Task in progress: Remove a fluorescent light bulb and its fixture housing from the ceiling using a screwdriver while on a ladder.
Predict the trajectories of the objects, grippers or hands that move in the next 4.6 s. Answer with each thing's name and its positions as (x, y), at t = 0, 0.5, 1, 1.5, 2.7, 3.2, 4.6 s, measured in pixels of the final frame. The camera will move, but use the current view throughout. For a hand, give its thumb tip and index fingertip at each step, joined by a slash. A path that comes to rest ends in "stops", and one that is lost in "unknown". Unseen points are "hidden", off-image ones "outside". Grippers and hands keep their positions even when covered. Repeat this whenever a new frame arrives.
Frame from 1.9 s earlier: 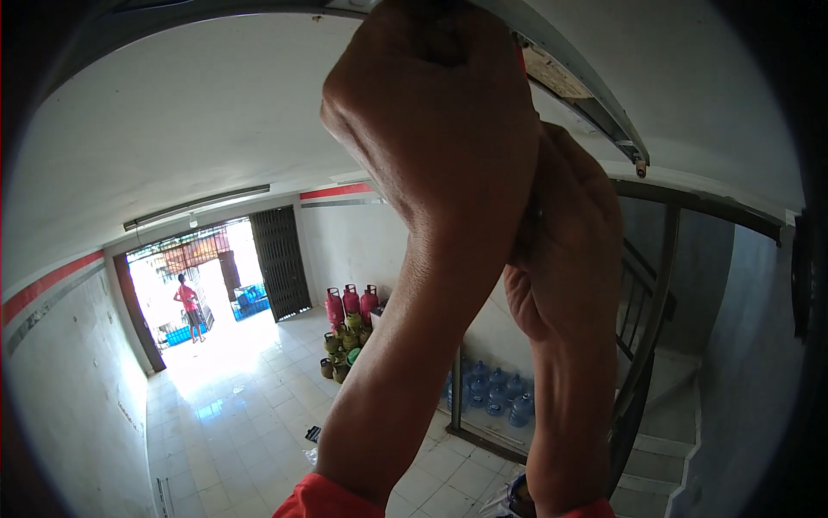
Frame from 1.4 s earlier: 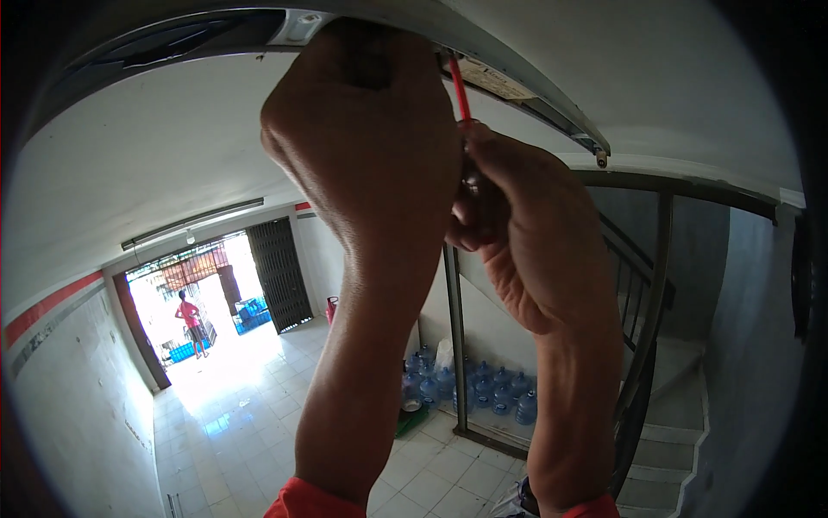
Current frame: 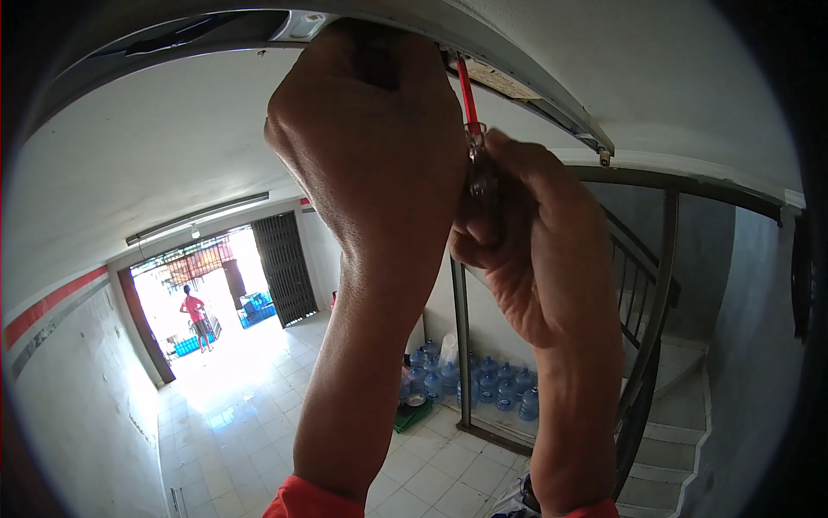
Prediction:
red tester screwdriver: (472, 123) (462, 92) (476, 94) (564, 127) (591, 172) (583, 178) (615, 79)
long metal light fixture housing: (420, 17) (420, 17) (420, 17) (420, 17) (420, 17) (420, 17) outside
left hand: (410, 40)/(415, 65) (432, 37)/(437, 66) (446, 42)/(447, 68) (496, 41)/(494, 62) (538, 29)/(533, 52) (532, 27)/(528, 46) (478, 32)/(477, 41)
right hand: (487, 131)/(463, 158) (476, 134)/(448, 162) (499, 136)/(473, 159) (577, 143)/(558, 151) (605, 145)/(572, 155) (603, 129)/(544, 148) (584, 49)/(554, 69)

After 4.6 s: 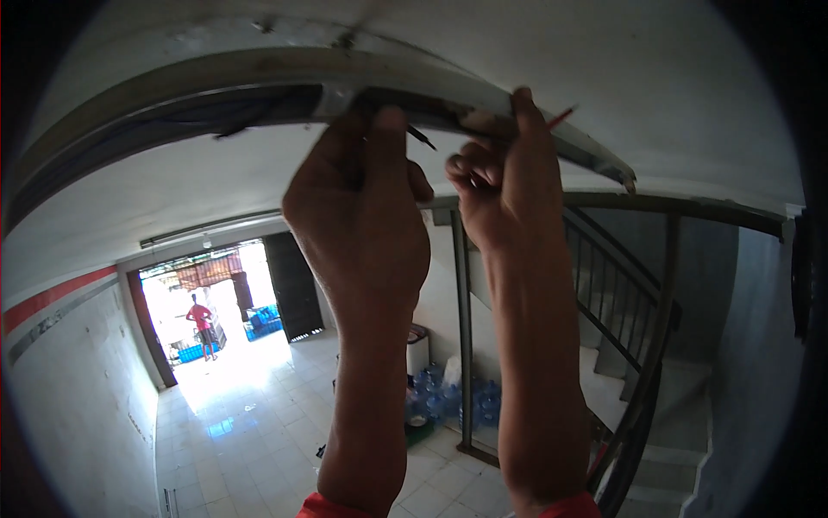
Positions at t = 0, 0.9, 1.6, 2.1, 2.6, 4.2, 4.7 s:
red tester screwdriver: (554, 123) (555, 142) (577, 231) (468, 72) (457, 56) (438, 376) (545, 339)
long metal light fixture housing: (369, 80) (325, 96) (350, 194) (337, 195) (348, 193) (371, 267) (411, 223)
white sheathed power cable: (347, 39) (347, 39) (347, 39) (347, 39) (403, 90) (432, 133) (432, 133)
left hand: (389, 121)/(398, 121) (157, 97)/(178, 92) (133, 204)/(172, 176) (152, 184)/(173, 161) (157, 186)/(182, 147) (179, 284)/(212, 209) (113, 255)/(173, 162)
right hand: (524, 97)/(492, 122) (530, 115)/(504, 141) (570, 201)/(531, 237) (413, 124)/(445, 131) (391, 85)/(404, 128) (388, 344)/(395, 326) (534, 370)/(532, 336)

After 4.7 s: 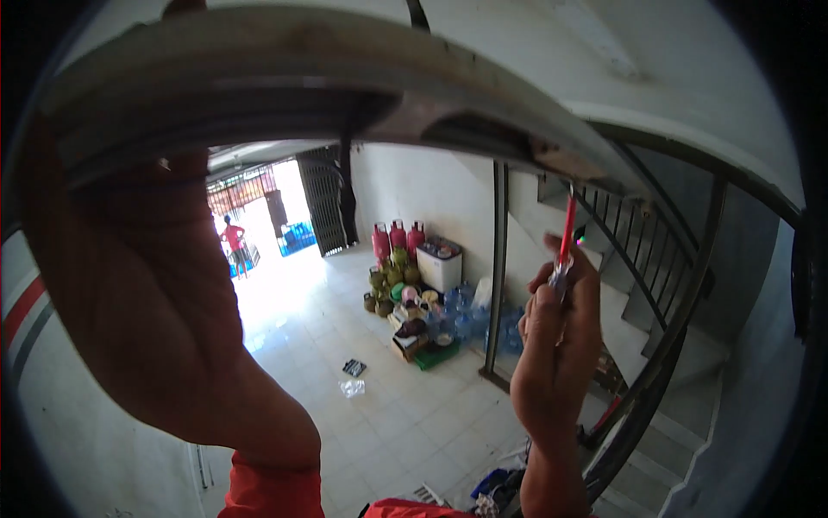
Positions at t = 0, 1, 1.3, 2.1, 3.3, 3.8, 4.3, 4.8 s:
red tester screwdriver: (564, 256) (542, 136) (540, 133) (546, 167) (566, 206) (581, 220) (581, 226) (589, 210)
long metal light fixture housing: (375, 84) (330, 92) (338, 90) (333, 152) (349, 290) (359, 321) (372, 334) (362, 251)
thin blue wire: hidden (305, 155) (136, 182) (137, 256) hidden hidden hidden (243, 332)
left hand: (35, 166)/(102, 74) (261, 189)/(273, 161) (246, 184)/(281, 142) (174, 272)/(244, 304) (250, 331)/(300, 326) (288, 372)/(308, 328) (288, 379)/(303, 334) (302, 370)/(308, 385)
right hand: (545, 294)/(548, 250) (507, 159)/(540, 106) (508, 158)/(545, 106) (522, 195)/(570, 160) (531, 254)/(588, 195) (539, 261)/(600, 213) (558, 271)/(594, 214) (577, 252)/(603, 202)

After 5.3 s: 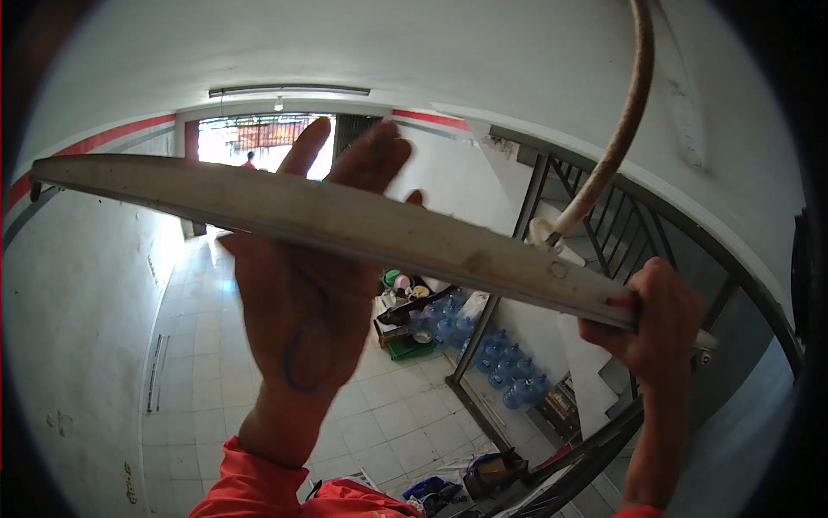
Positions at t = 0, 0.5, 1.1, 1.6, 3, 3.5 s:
red tester screwdriver: (622, 302) (666, 155) (654, 148) (625, 142) (566, 491) hidden
long metal light fixture housing: (414, 240) (431, 199) (425, 322) (425, 337) (392, 415) (383, 397)
white sheathed power cable: (633, 117) (615, 85) (605, 109) (593, 111) hidden hidden
thin blue wire: (291, 356) (289, 297) (261, 429) (305, 432) hidden hidden
left hand: (188, 239)/(314, 139) (345, 140)/(341, 125) (288, 312)/(257, 268) (324, 369)/(296, 330) (359, 355)/(363, 354) (371, 349)/(371, 352)
right hand: (572, 324)/(635, 298) (626, 155)/(609, 174) (607, 127)/(573, 179) (587, 134)/(569, 156) (555, 486)/(560, 495) (709, 366)/(701, 357)

